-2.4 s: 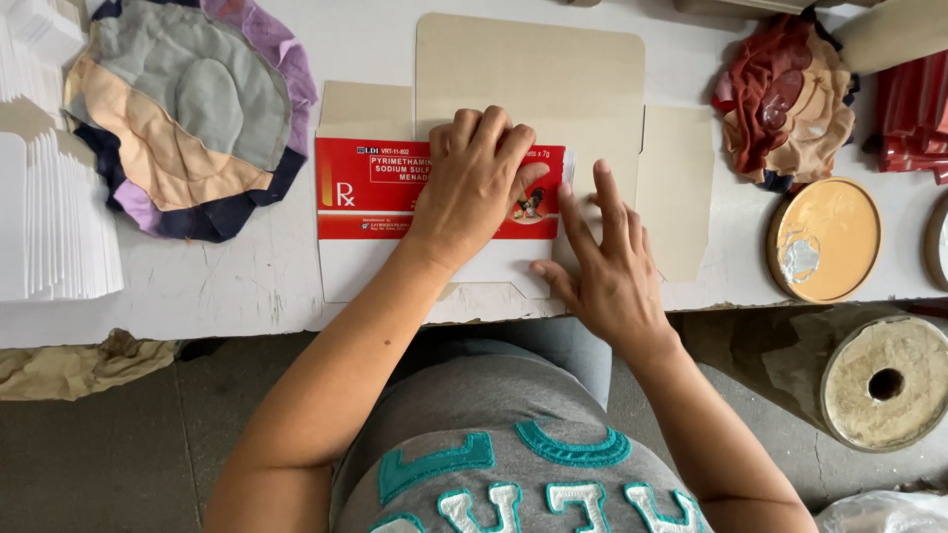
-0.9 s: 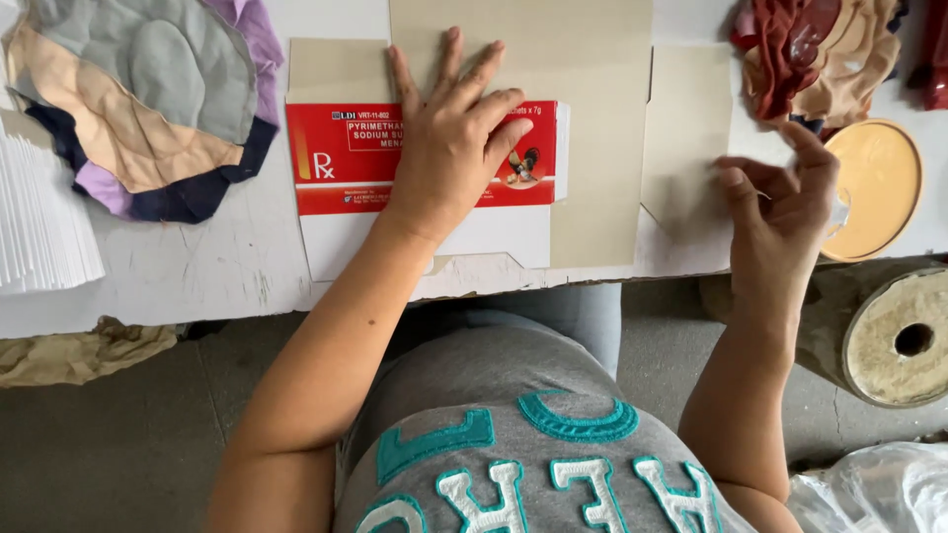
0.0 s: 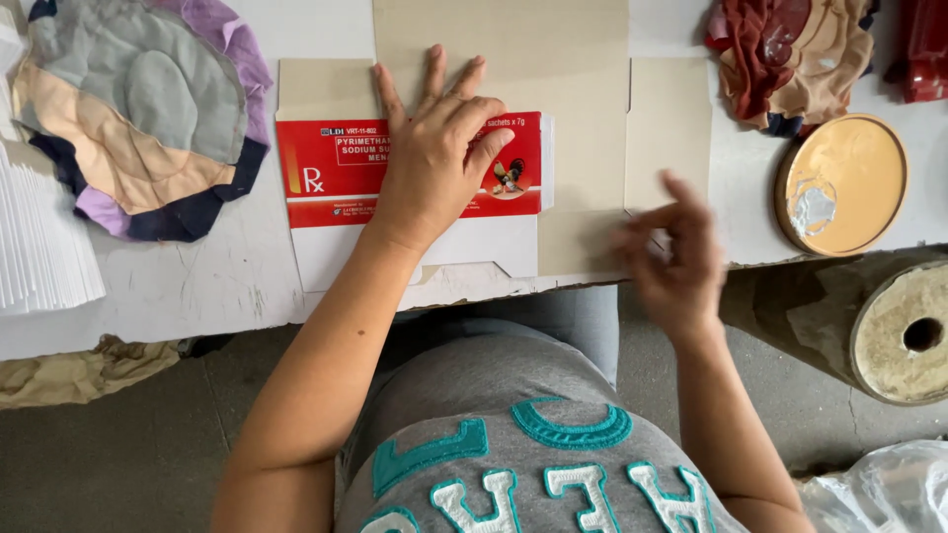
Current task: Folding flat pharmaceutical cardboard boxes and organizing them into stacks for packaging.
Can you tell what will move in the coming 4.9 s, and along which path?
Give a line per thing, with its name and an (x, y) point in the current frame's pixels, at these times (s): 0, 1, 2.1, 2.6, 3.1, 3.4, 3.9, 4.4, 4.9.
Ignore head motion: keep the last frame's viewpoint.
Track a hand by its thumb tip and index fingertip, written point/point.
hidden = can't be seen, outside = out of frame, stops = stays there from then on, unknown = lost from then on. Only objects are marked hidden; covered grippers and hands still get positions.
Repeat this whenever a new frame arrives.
red and white medicine carton: (493, 141) (492, 154) (478, 170) stops
left hand: (512, 130)/(498, 113) (503, 154)/(496, 128) (492, 168)/(483, 143) (503, 162)/(492, 138) stops
right hand: (618, 247)/(647, 190) (664, 272)/(744, 177) (762, 215)/(813, 182) (622, 213)/(665, 158) (513, 216)/(531, 147) (512, 233)/(530, 164) (512, 299)/(526, 233) (520, 287)/(538, 226) (621, 248)/(663, 204)

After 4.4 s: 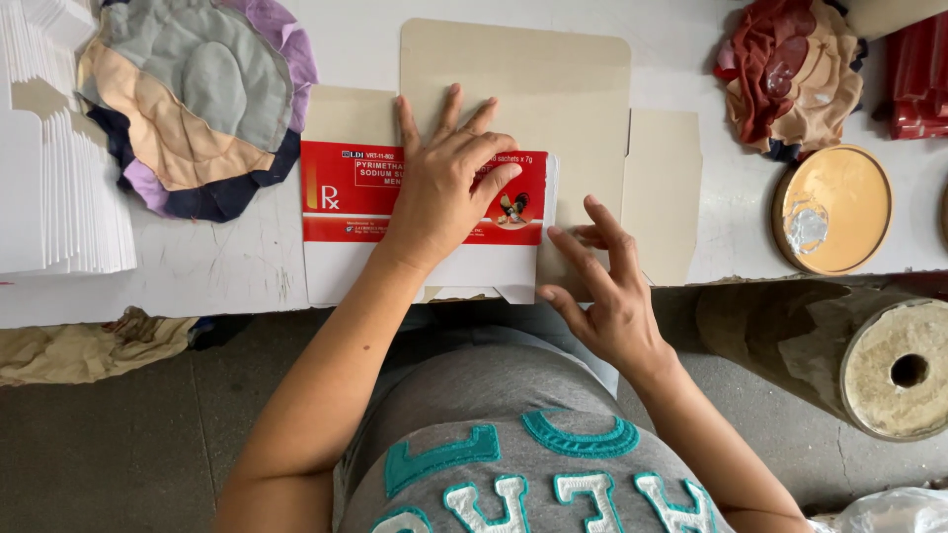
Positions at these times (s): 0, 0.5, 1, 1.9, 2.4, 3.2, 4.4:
left hand: (520, 169)/(509, 151) (517, 170)/(510, 153) (514, 159)/(511, 145) (537, 174)/(519, 137) (532, 170)/(514, 137) (530, 161)/(510, 130) (502, 221)/(477, 136)
right hand: (535, 292)/(555, 233) (633, 258)/(675, 217) (737, 227)/(764, 182) (528, 219)/(605, 116) (512, 242)/(598, 118) (517, 228)/(600, 104) (561, 186)/(594, 108)

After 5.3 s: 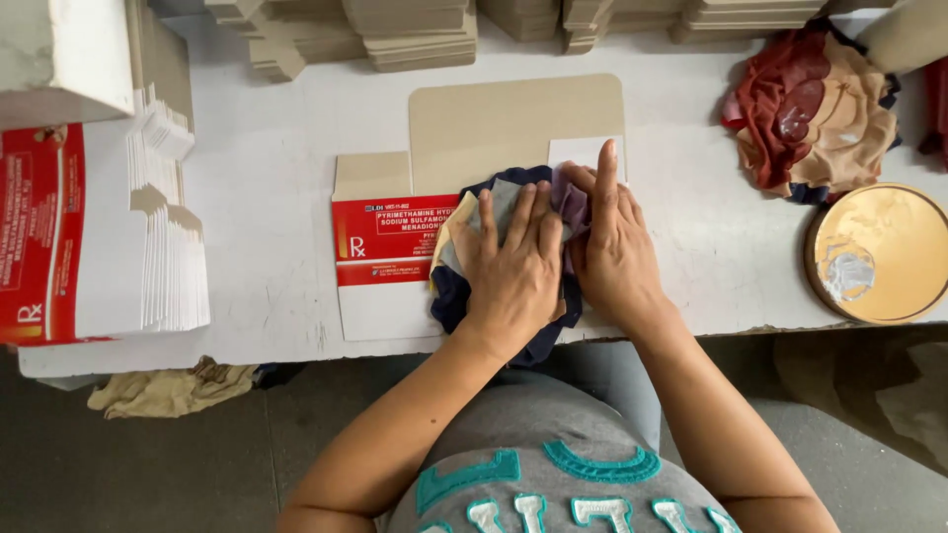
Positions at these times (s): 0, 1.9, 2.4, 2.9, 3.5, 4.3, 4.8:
red and white medicine carton: (492, 216) (509, 204) (342, 229) stops
red and white medicine carton: hidden hidden (587, 45) (532, 198) (541, 190) (527, 198) (526, 192)
round gray, peach and purple cloth pad: (507, 261) (260, 179) stops
left hand: (551, 242)/(553, 201) (489, 240)/(441, 157) (311, 194)/(308, 134) (427, 214)/(394, 166) (433, 224)/(384, 167) (545, 197)/(529, 170) (547, 189)/(528, 162)
right hand: (590, 225)/(622, 139) (539, 194)/(587, 42) (592, 85)/(572, 72) (579, 224)/(602, 169) (549, 278)/(599, 150) (716, 258)/(799, 217) (788, 270)/(818, 242)

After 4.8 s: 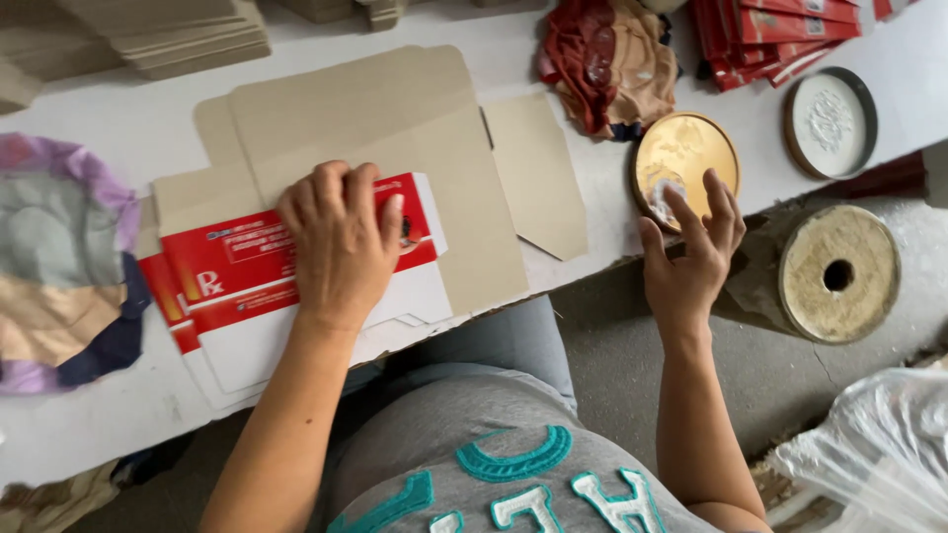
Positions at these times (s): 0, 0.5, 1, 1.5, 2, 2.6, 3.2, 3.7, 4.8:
left hand: (399, 196)/(371, 171) (402, 199)/(380, 176) (404, 205)/(383, 178) (399, 202)/(374, 179) (397, 200)/(374, 181) (396, 203)/(375, 185) (402, 205)/(387, 185) (401, 200)/(387, 181) (432, 218)/(388, 178)
right hand: (643, 225)/(660, 195) (424, 255)/(427, 182) (409, 261)/(417, 185) (431, 330)/(432, 255) (427, 329)/(431, 251) (470, 306)/(482, 244) (572, 238)/(635, 169) (460, 215)/(461, 149) (415, 294)/(440, 151)

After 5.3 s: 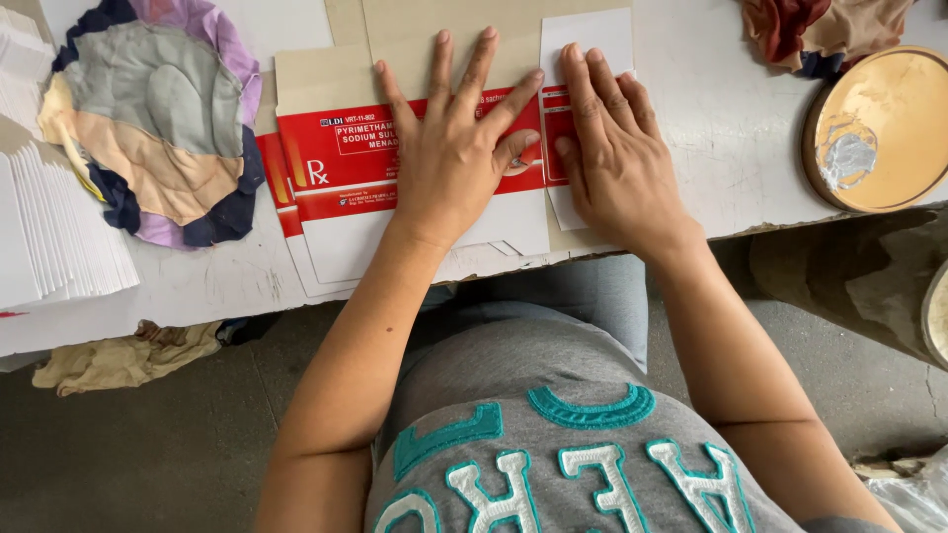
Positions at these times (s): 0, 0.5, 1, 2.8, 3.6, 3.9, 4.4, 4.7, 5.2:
red and white medicine carton: (474, 116) (477, 128) (475, 109) (462, 122) hidden hidden hidden (285, 184) (285, 184)
red and white medicine carton: hidden hidden hidden hidden (511, 135) (512, 132) (481, 145) stops
left hand: (541, 140)/(534, 76) (534, 254)/(521, 207) (474, 176)/(423, 81) (383, 169)/(302, 80) (388, 158)/(327, 93) (394, 165)/(327, 92) (450, 155)/(449, 86) (497, 127)/(478, 100) (496, 125)/(476, 101)
right hand: (542, 145)/(575, 52) (557, 147)/(580, 59) (510, 221)/(585, 55) unknown

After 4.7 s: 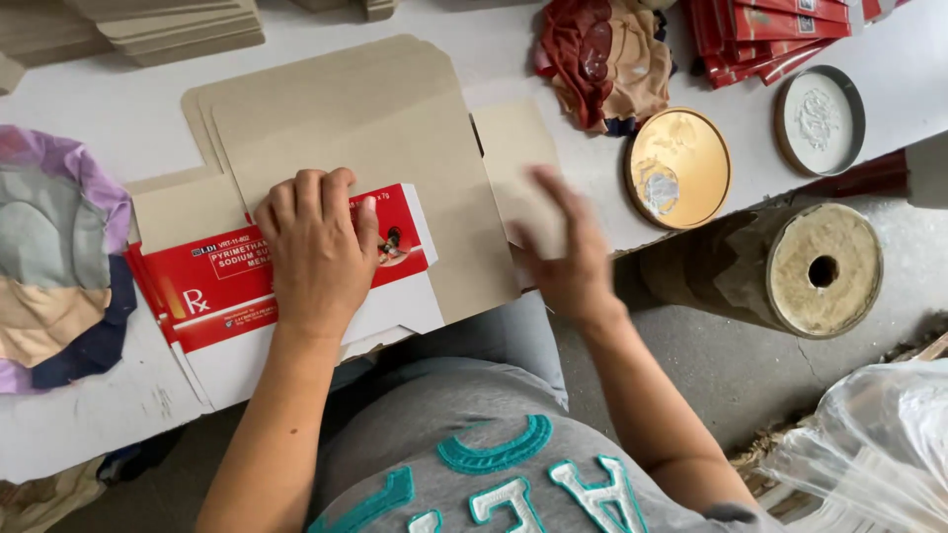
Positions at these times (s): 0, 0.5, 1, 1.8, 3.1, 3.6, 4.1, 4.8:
left hand: (372, 204)/(349, 183) (370, 202)/(347, 184) (387, 197)/(363, 188) stops
right hand: (504, 248)/(532, 182) (639, 216)/(651, 192) (479, 239)/(492, 178) (426, 287)/(425, 220) (417, 254)/(422, 191) (456, 310)/(461, 282) (439, 309)/(435, 270) (536, 227)/(565, 173)

